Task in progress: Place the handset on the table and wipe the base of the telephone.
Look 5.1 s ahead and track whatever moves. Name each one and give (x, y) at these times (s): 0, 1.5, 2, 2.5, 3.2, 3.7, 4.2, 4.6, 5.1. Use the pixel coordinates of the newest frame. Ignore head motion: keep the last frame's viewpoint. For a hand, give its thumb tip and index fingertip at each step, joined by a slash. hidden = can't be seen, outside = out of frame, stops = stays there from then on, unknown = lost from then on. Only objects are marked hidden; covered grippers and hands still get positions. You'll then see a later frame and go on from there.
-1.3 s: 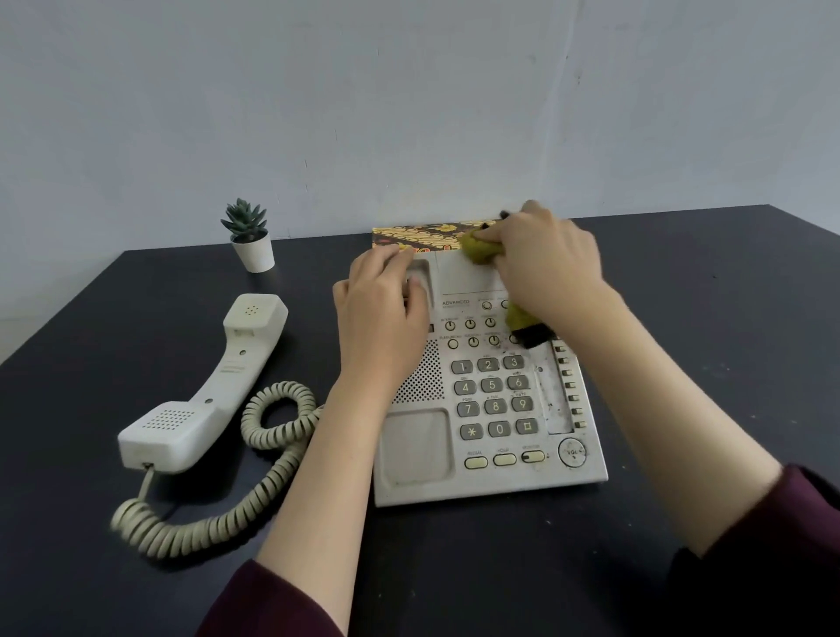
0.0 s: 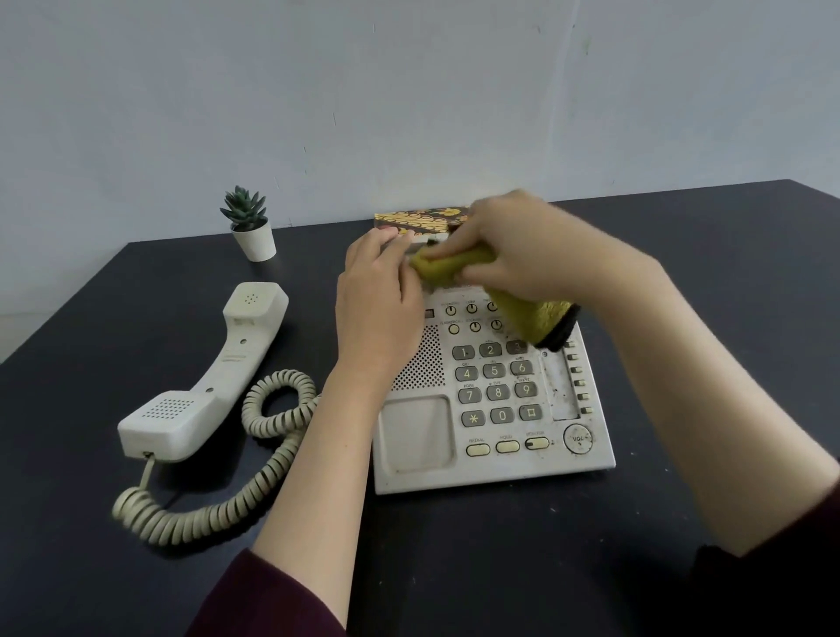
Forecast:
yellow cleaning cloth with black edge: (509, 292) (589, 304) (513, 301) (506, 290) (521, 306) (579, 297) (509, 341) (516, 336) (531, 351)
right hand: (454, 258)/(415, 249) (586, 250)/(570, 237) (479, 242)/(475, 232) (482, 241)/(447, 217) (486, 263)/(460, 240) (569, 236)/(559, 216) (465, 298)/(423, 290) (483, 286)/(446, 272) (488, 314)/(443, 314)

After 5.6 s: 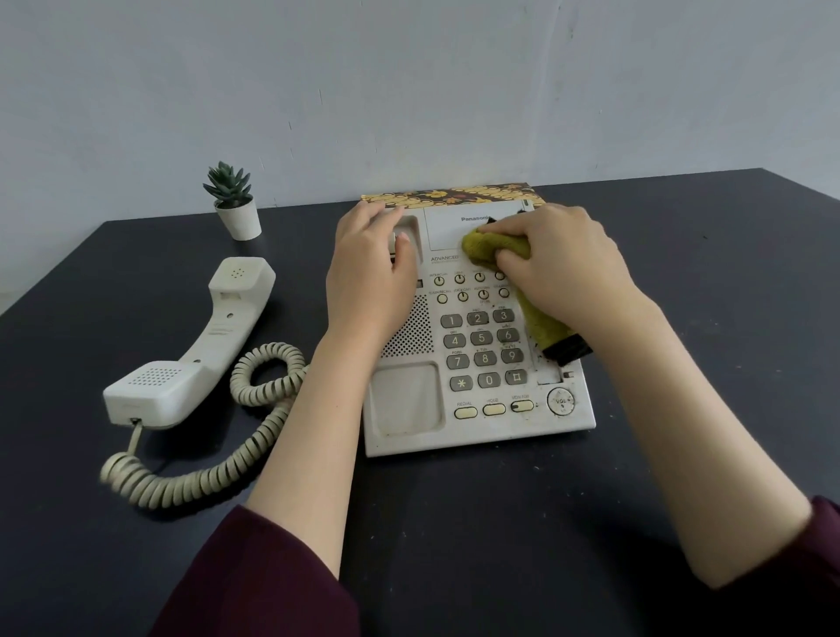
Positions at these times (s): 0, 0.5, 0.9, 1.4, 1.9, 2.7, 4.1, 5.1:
yellow cleaning cloth with black edge: (525, 292) (516, 323) (523, 295) (553, 320) (539, 311) (565, 308) (494, 320) (565, 262)
left hand: (396, 230)/(393, 201) (395, 231)/(393, 201) (394, 230)/(394, 200) (397, 231)/(396, 201) (394, 232)/(394, 202) (394, 232)/(395, 202) (395, 232)/(396, 202) (385, 244)/(348, 194)
right hand: (502, 241)/(472, 219) (471, 294)/(422, 289) (500, 244)/(472, 223) (501, 297)/(461, 294) (491, 286)/(459, 282) (507, 286)/(486, 275) (440, 270)/(436, 259) (541, 199)/(544, 190)

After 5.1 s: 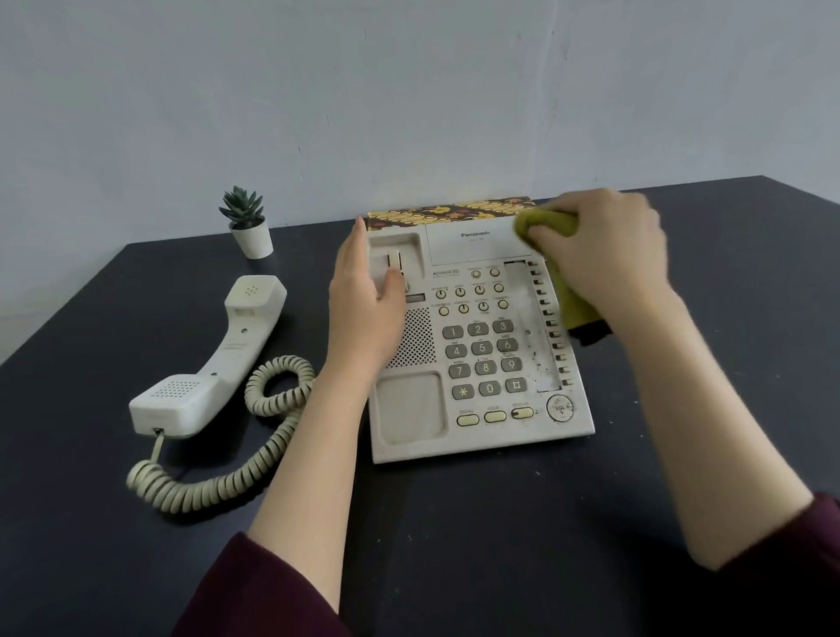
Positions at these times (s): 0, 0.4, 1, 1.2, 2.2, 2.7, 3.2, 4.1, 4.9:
yellow cleaning cloth with black edge: (562, 273) (536, 291) (507, 326) (538, 346) (536, 359) (513, 368) (506, 369) (578, 463) (518, 474)
left hand: (389, 260)/(354, 215) (388, 260)/(356, 217) (405, 265)/(351, 230) (407, 269)/(351, 231) (422, 268)/(366, 234) (422, 268)/(380, 245) (425, 266)/(374, 240) (418, 298)/(356, 255) (412, 300)/(364, 257)
right hand: (536, 215)/(539, 206) (498, 239)/(506, 229) (446, 302)/(437, 290) (470, 339)/(459, 332) (473, 348)/(445, 348) (457, 351)/(422, 350) (450, 358)/(416, 352) (505, 445)/(469, 438) (436, 446)/(418, 437)

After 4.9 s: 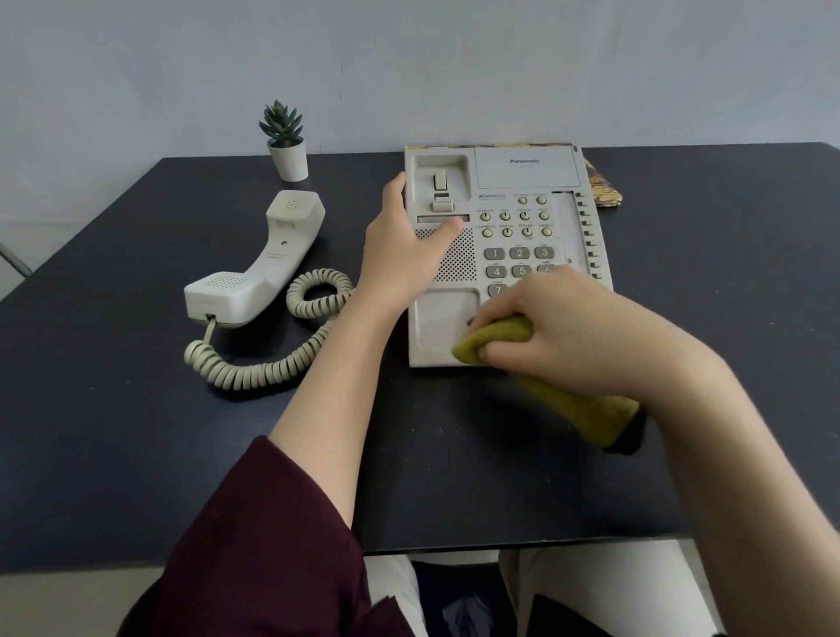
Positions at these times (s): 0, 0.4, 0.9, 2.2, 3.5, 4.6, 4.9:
yellow cleaning cloth with black edge: (551, 378) (503, 378) (569, 389) (688, 374) (533, 382) (536, 370) (607, 363)
right hand: (475, 347)/(456, 342) (430, 338)/(408, 338) (487, 337)/(502, 362) (618, 343)/(605, 338) (484, 362)/(453, 345) (487, 342)/(468, 322) (551, 331)/(538, 313)

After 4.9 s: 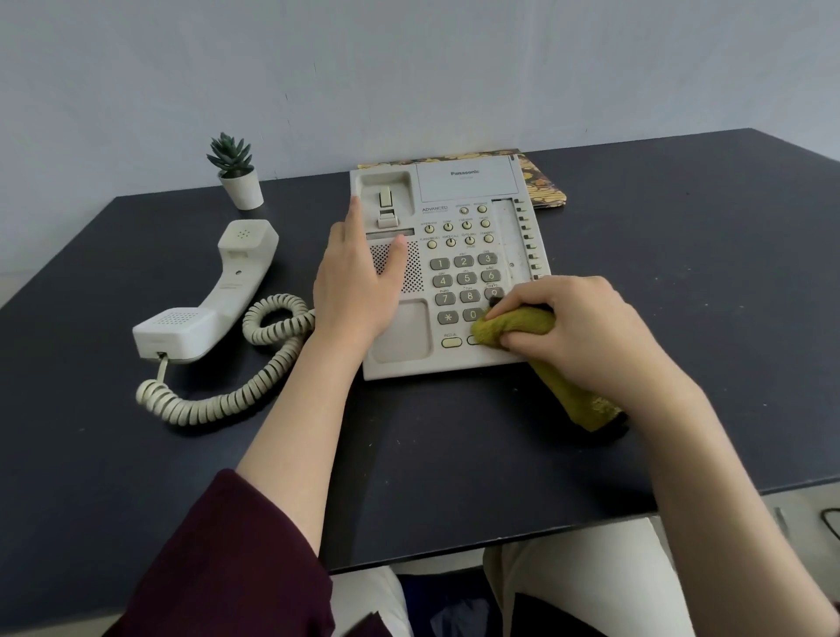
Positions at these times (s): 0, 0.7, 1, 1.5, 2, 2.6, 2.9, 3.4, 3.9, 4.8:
yellow cleaning cloth with black edge: (549, 360) (535, 361) (632, 332) (573, 337) (515, 262) (522, 295) (545, 309) (544, 286) (556, 306) (551, 255)
left hand: (398, 231)/(350, 187) (398, 235)/(354, 190) (400, 234)/(355, 189) (398, 234)/(354, 191) (400, 234)/(358, 191) (398, 234)/(362, 195) stops
right hand: (495, 334)/(481, 319) (481, 325)/(485, 312) (590, 280)/(597, 277) (520, 304)/(515, 287) (464, 220)/(449, 211) (459, 290)/(435, 285) (485, 318)/(463, 313) (490, 275)/(474, 274) (492, 314)/(477, 308) (496, 216)/(486, 206)

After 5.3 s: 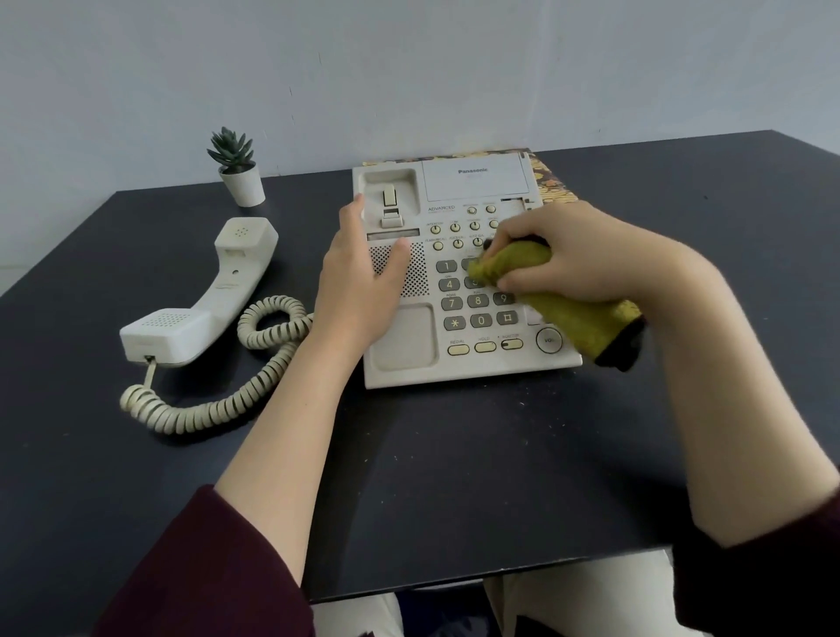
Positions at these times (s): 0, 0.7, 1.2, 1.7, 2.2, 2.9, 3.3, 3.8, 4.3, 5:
yellow cleaning cloth with black edge: (555, 297) (519, 293) (492, 289) (518, 274) (522, 271) (509, 286) (528, 285) (518, 295) (554, 336) (539, 333)
right hand: (491, 286)/(475, 271) (471, 252)/(439, 245) (439, 260)/(411, 240) (470, 231)/(455, 215) (472, 237)/(451, 224) (450, 259)/(429, 242) (478, 247)/(455, 239) (467, 269)/(438, 264) (479, 324)/(460, 336) (477, 324)/(448, 328)

